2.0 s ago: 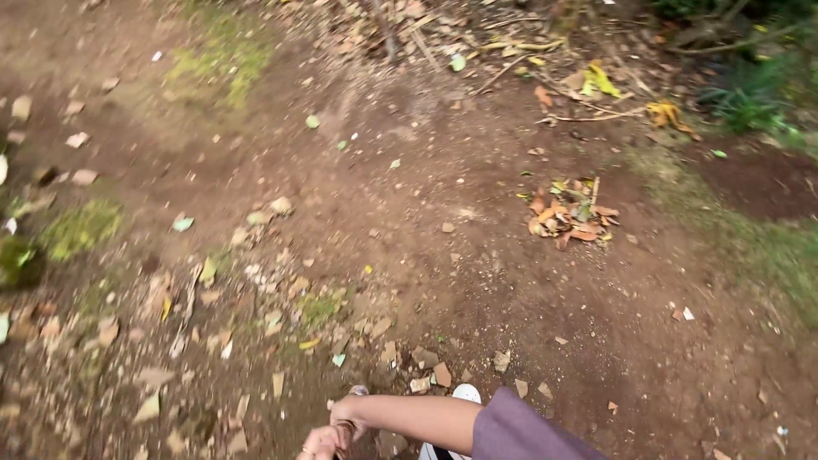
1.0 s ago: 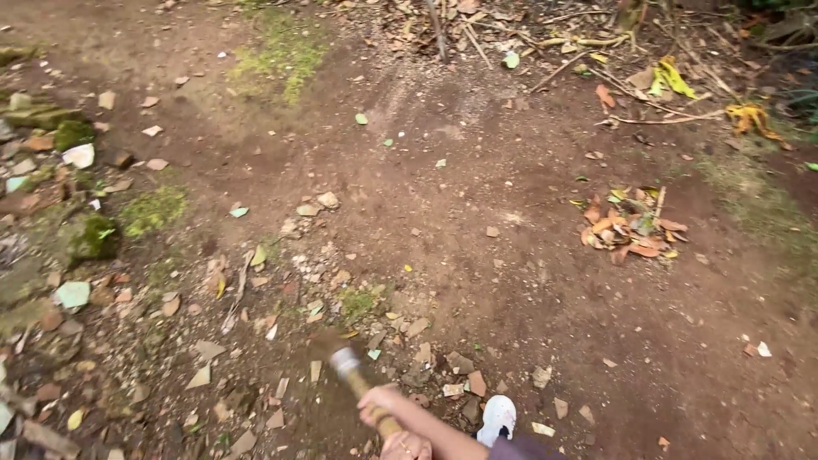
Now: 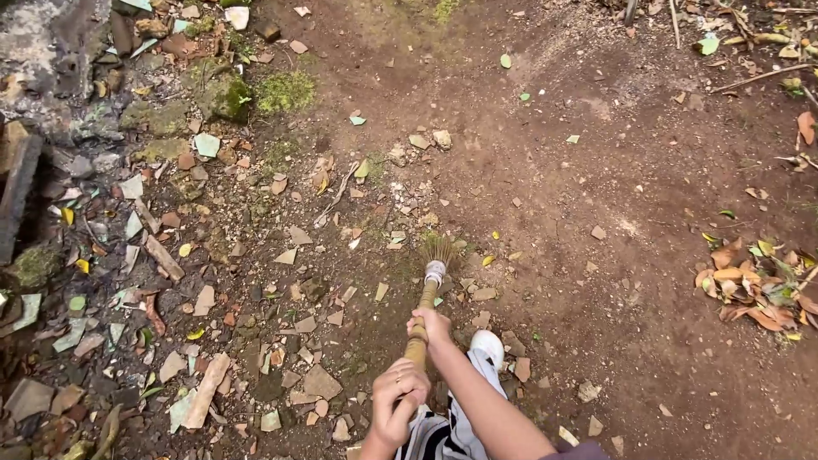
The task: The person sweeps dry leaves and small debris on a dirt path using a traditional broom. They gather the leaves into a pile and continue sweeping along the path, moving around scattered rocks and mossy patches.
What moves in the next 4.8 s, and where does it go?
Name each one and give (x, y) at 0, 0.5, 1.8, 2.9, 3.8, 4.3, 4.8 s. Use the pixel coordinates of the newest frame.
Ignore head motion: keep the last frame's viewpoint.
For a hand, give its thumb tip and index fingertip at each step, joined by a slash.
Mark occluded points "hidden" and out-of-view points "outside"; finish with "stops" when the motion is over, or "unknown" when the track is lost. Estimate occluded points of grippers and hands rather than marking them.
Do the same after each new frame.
bamboo-handled stick broom: (428, 296) (399, 196) (205, 63) (270, 44) (349, 49) (461, 85) (471, 73)
left hand: (422, 390)/(425, 403) (385, 230)/(388, 240) (194, 45)/(197, 58) (190, 20)/(193, 32) (340, 33)/(339, 40) (477, 63)/(475, 69) (538, 90)/(535, 94)
right hand: (412, 315)/(415, 314) (386, 233)/(389, 236) (216, 113)/(221, 116) (273, 95)/(280, 98) (342, 91)/(345, 99) (449, 126)/(450, 131) (472, 106)/(469, 110)

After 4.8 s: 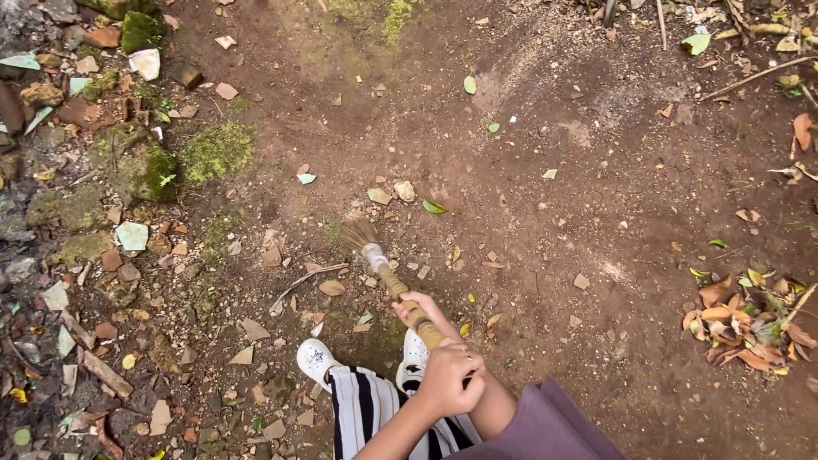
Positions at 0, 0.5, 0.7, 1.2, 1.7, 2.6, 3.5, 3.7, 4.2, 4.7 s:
bamboo-handled stick broom: (392, 284) (489, 288) (456, 254) (517, 287) (514, 295) outside outside outside outside outside
left hand: (474, 374)/(471, 380) (475, 358)/(473, 372) (496, 353)/(491, 363) (505, 355)/(502, 369) (512, 384)/(514, 393) outside outside outside outside outside
right hand: (404, 297)/(402, 296) (460, 291)/(463, 290) (440, 264)/(436, 257) (483, 283)/(485, 288) (492, 298)/(505, 306) (621, 455)/(617, 449) outside outside outside outside

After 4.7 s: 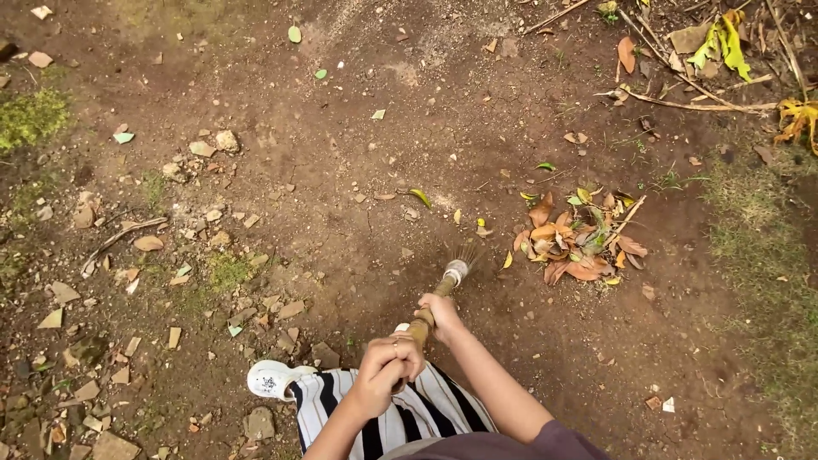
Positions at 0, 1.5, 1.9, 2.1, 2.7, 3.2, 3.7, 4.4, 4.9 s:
bamboo-handled stick broom: (442, 293) (518, 141) (455, 111) (482, 140) (592, 273) (691, 356) (749, 402) (746, 422) (800, 363)
pile of dry leaves: (578, 238) (578, 238) (578, 238) (578, 238) (578, 238) (578, 238) outside outside outside
left hand: (408, 364)/(408, 382) (523, 155)/(520, 166) (519, 143)/(515, 158) (543, 190)/(537, 204) (683, 369)/(675, 378) (781, 448)/outside outside outside outside
right hand: (417, 302)/(420, 300) (492, 172)/(491, 174) (439, 141)/(433, 146) (471, 153)/(464, 160) (571, 283)/(559, 280) (639, 338)/(638, 343) (702, 386)/(692, 389) (685, 394)/(675, 387) (723, 342)/(730, 344)

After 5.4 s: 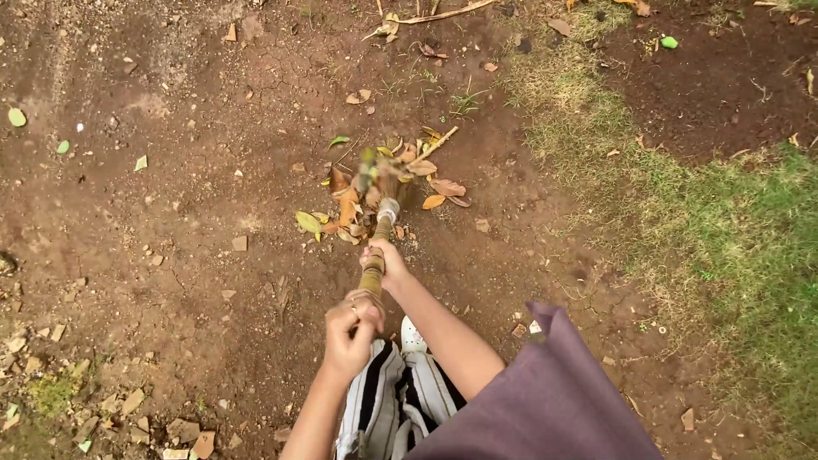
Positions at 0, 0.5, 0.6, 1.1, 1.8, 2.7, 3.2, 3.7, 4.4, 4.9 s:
bamboo-handled stick broom: (382, 234) (413, 229) (387, 225) (293, 187) (251, 181) (234, 170) (245, 143) (369, 121) (459, 39) (413, 4)
pile of dry leaves: (374, 192) (334, 165) (334, 165) (273, 129) (245, 112) (243, 97) (241, 94) (313, 87) (380, 16) outside
left hand: (372, 304)/(377, 334) (347, 266)/(354, 285) (335, 259)/(339, 276) (167, 215)/(188, 235) (86, 188)/(113, 222) (46, 167)/(72, 206) (127, 167)/(152, 199) (324, 140)/(334, 160) (443, 53)/(460, 65) (458, 32)/(472, 48)
right hand: (367, 242)/(369, 243) (398, 234)/(403, 238) (380, 231)/(382, 233) (297, 197)/(315, 189) (264, 198)/(278, 202) (250, 186)/(259, 188) (264, 163)/(270, 167) (368, 143)/(369, 147) (440, 73)/(451, 79) (406, 60)/(409, 67)

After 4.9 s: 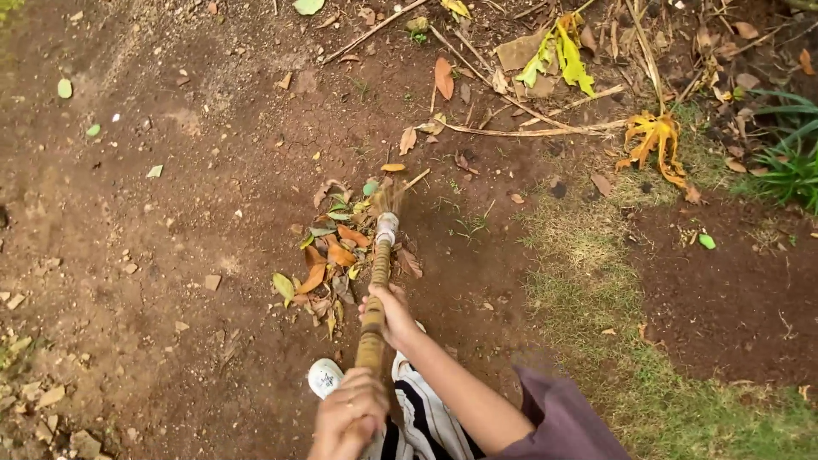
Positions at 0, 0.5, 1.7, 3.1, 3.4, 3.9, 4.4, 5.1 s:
bamboo-handled stick broom: (381, 268) (348, 302) outside outside outside (188, 395) (229, 364) (246, 340)
pile of dry leaves: (339, 253) (320, 251) outside (133, 420) (68, 431) (93, 371) (139, 329) (146, 316)
left hand: (369, 406)/(380, 425) (303, 379)/(315, 402) outside outside outside outside outside (242, 405)/(246, 426)
right hand: (370, 289)/(376, 284) (333, 308)/(342, 310) outside (255, 422)/(261, 424) (189, 446)/(195, 443) (234, 377)/(240, 372) (263, 348)/(268, 348) (265, 322)/(272, 323)

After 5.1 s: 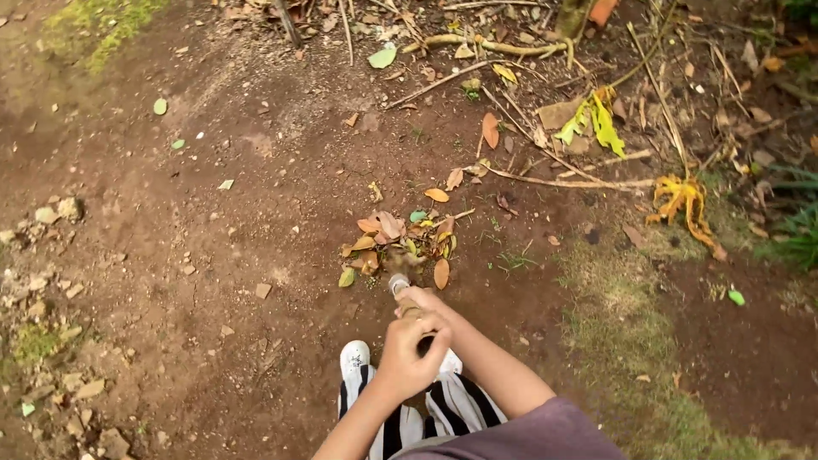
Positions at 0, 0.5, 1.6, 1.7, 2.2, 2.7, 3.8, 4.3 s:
bamboo-handled stick broom: (405, 300) (386, 309) (407, 274) (416, 287) (541, 242) (655, 195) (528, 143) (548, 90)
left hand: (447, 328)/(447, 346) (332, 304)/(326, 327) (341, 298)/(330, 316) (369, 312)/(357, 325) (513, 261)/(505, 271) (682, 225)/(680, 228) (566, 170)/(563, 176) (596, 88)/(588, 100)
right hand: (393, 300)/(397, 302) (380, 302)/(384, 306) (399, 274)/(404, 280) (409, 282)/(408, 287) (516, 248)/(513, 253) (608, 215)/(607, 216) (504, 177)/(502, 181) (515, 131)/(514, 134)

